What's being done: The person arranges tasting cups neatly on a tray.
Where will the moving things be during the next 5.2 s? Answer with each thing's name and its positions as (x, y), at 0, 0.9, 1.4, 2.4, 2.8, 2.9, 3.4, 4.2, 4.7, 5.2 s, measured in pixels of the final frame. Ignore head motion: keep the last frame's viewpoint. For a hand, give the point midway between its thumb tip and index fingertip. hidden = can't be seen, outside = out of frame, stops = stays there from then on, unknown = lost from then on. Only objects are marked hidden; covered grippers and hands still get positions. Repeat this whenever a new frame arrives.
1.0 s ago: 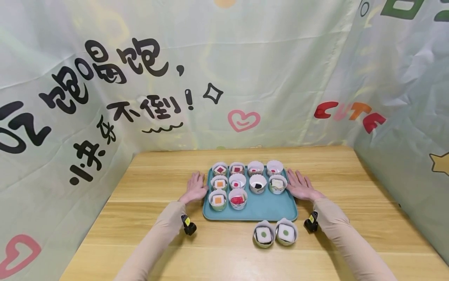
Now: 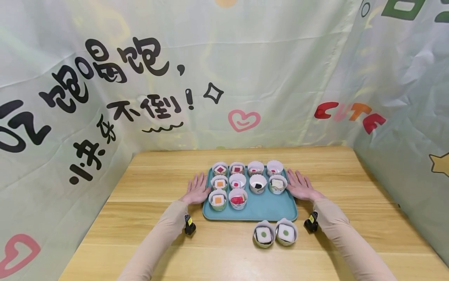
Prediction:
right hand: (289, 178) (290, 178) (292, 175) (271, 179) (261, 204) (259, 213) (257, 229) (260, 242) stops

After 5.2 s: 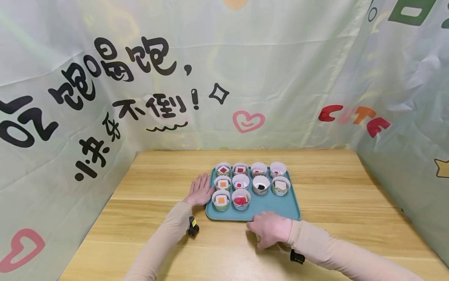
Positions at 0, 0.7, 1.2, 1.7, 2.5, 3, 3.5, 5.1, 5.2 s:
paper cup with green-dot sushi piece: (265, 236) (265, 224) (266, 215) (266, 206) (263, 199) stops
right hand: (262, 243) (263, 230) (261, 217) (264, 209) (262, 202) (260, 203) (258, 206) (263, 204) (263, 204)

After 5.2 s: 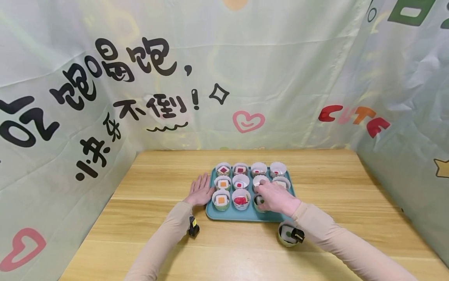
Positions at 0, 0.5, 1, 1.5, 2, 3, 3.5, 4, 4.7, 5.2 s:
paper cup with green-dot sushi piece: (288, 234) (288, 234) (288, 234) (288, 234) (288, 234) (288, 234) (288, 234) (289, 235) (289, 230) (291, 224)
right hand: (263, 204) (262, 203) (264, 200) (273, 202) (276, 219) (279, 237) (280, 240) (285, 239) (287, 237) (290, 228)

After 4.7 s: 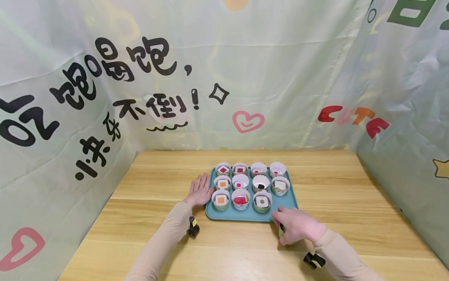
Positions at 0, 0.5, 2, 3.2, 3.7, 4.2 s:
paper cup with green-dot sushi piece: (288, 230) (291, 224) (289, 204) (285, 203) (285, 203) hidden
right hand: (286, 237) (289, 228) (288, 201) stops

